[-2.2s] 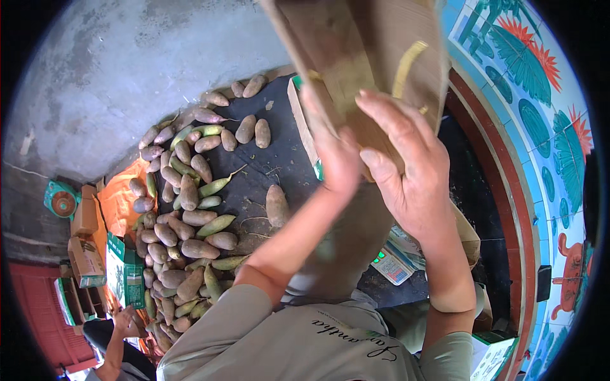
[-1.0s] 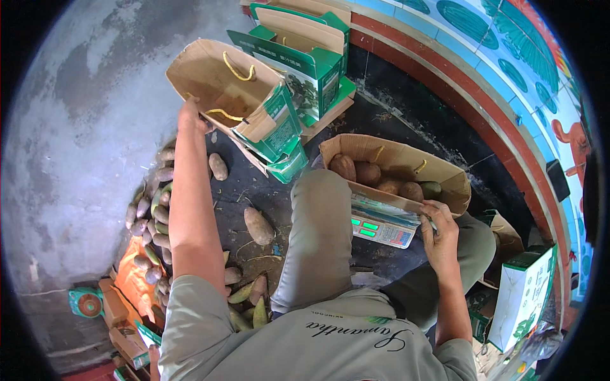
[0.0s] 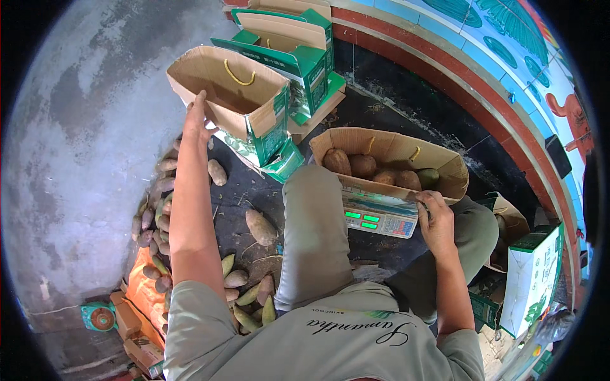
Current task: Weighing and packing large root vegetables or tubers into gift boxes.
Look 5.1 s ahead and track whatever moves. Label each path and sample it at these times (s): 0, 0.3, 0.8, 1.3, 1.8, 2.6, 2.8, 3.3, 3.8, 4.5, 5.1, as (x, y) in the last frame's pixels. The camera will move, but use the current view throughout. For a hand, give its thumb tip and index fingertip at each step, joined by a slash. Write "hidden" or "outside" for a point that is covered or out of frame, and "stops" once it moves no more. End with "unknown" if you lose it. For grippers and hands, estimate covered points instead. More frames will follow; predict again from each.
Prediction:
open-top green carton with yellow handles: (234, 100) (250, 155) stops
left hand: (206, 92)/(202, 104) (206, 139)/(207, 138) (273, 251)/(271, 254) (291, 295)/(288, 291) (280, 298)/(277, 294) (286, 291)/(283, 284) (288, 281)/(283, 278) (279, 277)/(278, 273) (280, 275)/(278, 272) (280, 282)/(279, 281) (274, 281)/(274, 279)
right hand: (422, 205)/(422, 198) (425, 204)/(426, 198) (429, 200)/(429, 195) (432, 197)/(432, 189) (432, 196)/(430, 188) (431, 196)/(428, 189) (430, 195)/(428, 187) (432, 196)/(432, 188) stops

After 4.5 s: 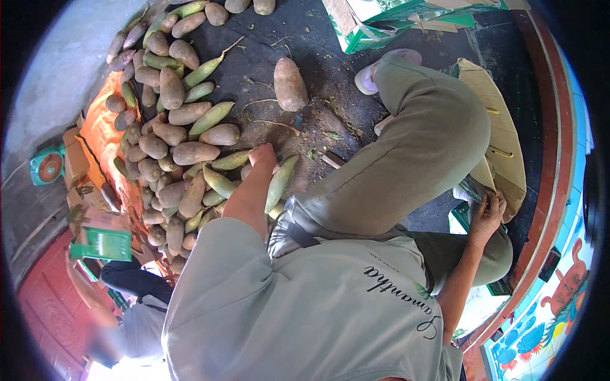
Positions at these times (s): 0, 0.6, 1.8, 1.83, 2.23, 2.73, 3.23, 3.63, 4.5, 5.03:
slender yellow-green radish: (232, 160) (232, 160) (244, 135) (245, 131) outside (523, 145) (471, 121) stops
left hand: (271, 155)/(269, 153) (264, 152)/(265, 148) (248, 127)/(244, 126) (240, 122)/(238, 125) outside (553, 102)/(538, 110) (501, 85)/(496, 75) (503, 75)/(494, 68) (512, 117)/(507, 110) (451, 109)/(454, 105)
right hand: (488, 197)/(491, 192) (488, 197)/(491, 192) (484, 194)/(488, 189) (482, 191)/(487, 186) (478, 191)/(485, 186) (478, 192)/(485, 188) (480, 193)/(486, 189) (489, 196)/(496, 193) (531, 253)/(536, 250) (516, 155)/(523, 152)

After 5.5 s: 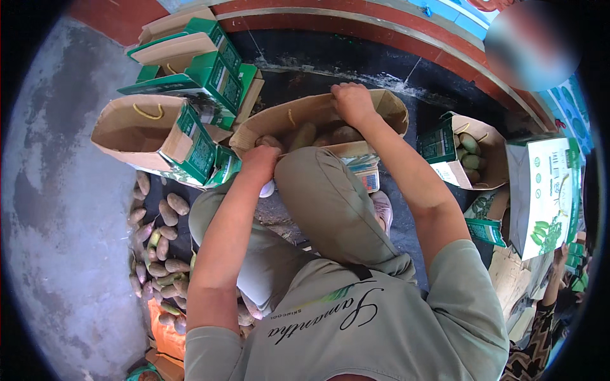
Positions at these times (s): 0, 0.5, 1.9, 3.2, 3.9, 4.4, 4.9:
green carton of brown radishes: (319, 126) (325, 130) (460, 260) (460, 260) hidden hidden hidden
green and white gift box with lid flaps: (543, 195) (543, 195) (543, 195) (394, 51) (306, 123) (307, 116) (319, 112)
left hand: (278, 162)/(278, 159) (281, 157)/(281, 155) (400, 152)/(398, 147) (247, 131)/(247, 127) (254, 131)/(238, 117) (277, 136)/(267, 123) (283, 145)/(275, 135)
right hand: (338, 101)/(338, 94) (343, 110)/(346, 104) (520, 248)/(526, 247) (471, 63)/(475, 57) (375, 137)/(366, 122) (369, 146)/(358, 130) (467, 116)/(469, 111)

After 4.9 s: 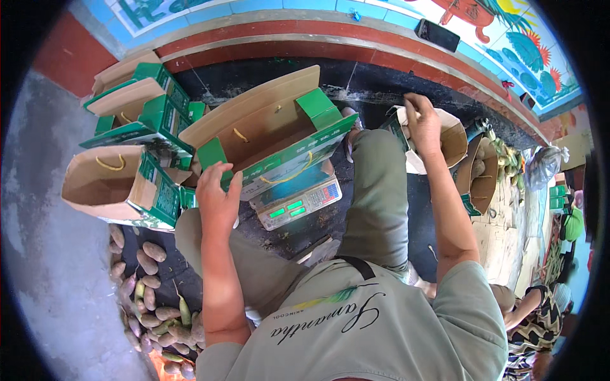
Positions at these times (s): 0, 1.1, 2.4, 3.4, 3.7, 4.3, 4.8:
left hand: (239, 176)/(230, 168) (222, 177)/(220, 171) (234, 169)/(230, 167) stops
right hand: (408, 107)/(409, 102) (423, 175)/(423, 176) (378, 130)/(377, 127) (387, 136)/(377, 130) (387, 133)/(381, 129) (390, 136)/(378, 130) (385, 133)/(377, 129)

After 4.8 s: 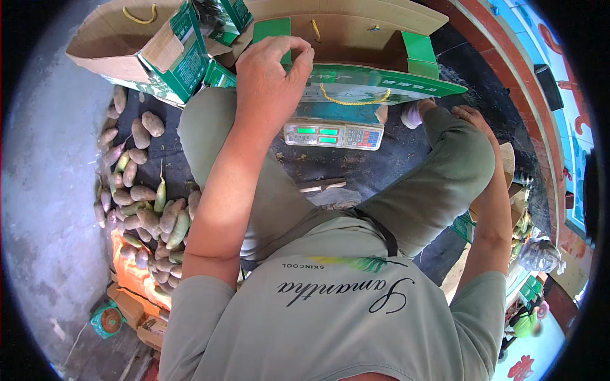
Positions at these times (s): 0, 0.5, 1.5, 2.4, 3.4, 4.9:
white and green gift box with brown flaps: hidden (535, 284) (525, 205) (544, 182) (523, 187) (522, 210)
left hand: (312, 52)/(306, 47) (309, 52)/(305, 47) (301, 56)/(297, 52) (305, 55)/(301, 51) (305, 57)/(301, 53) (307, 76)/(304, 60)
right hand: (460, 121)/(453, 112) (485, 128)/(482, 134) (532, 228)/(537, 228) (549, 208)/(557, 202) (535, 225)/(544, 214) (484, 109)/(490, 93)

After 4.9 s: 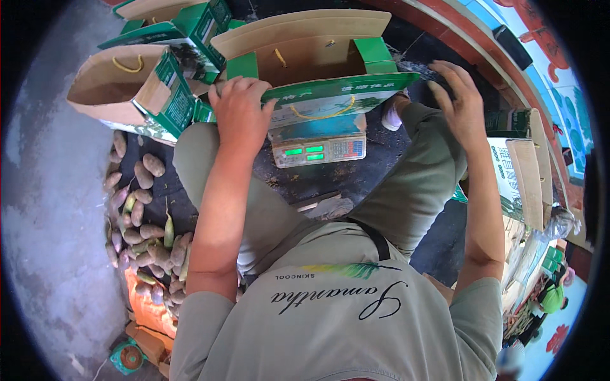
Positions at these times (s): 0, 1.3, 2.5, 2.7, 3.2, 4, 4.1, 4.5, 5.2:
plump brown radish: hidden (204, 239) (204, 239) (204, 239) (204, 239) (206, 233) (206, 234) (221, 232) (164, 206)
left hand: (272, 101)/(266, 89) (204, 190)/(204, 189) (261, 239)/(255, 237) (270, 242)/(263, 237) (227, 241)/(216, 240) (223, 236)/(207, 244) (224, 235)/(208, 243) (235, 231)/(220, 238) (167, 212)/(163, 210)
right hand: (438, 85)/(439, 68) (406, 73)/(405, 63) (443, 104)/(446, 107) (442, 103)/(443, 102) (453, 107)/(446, 105) (447, 104)/(447, 100) (447, 105)/(448, 101) (440, 106)/(440, 104) (433, 95)/(438, 95)

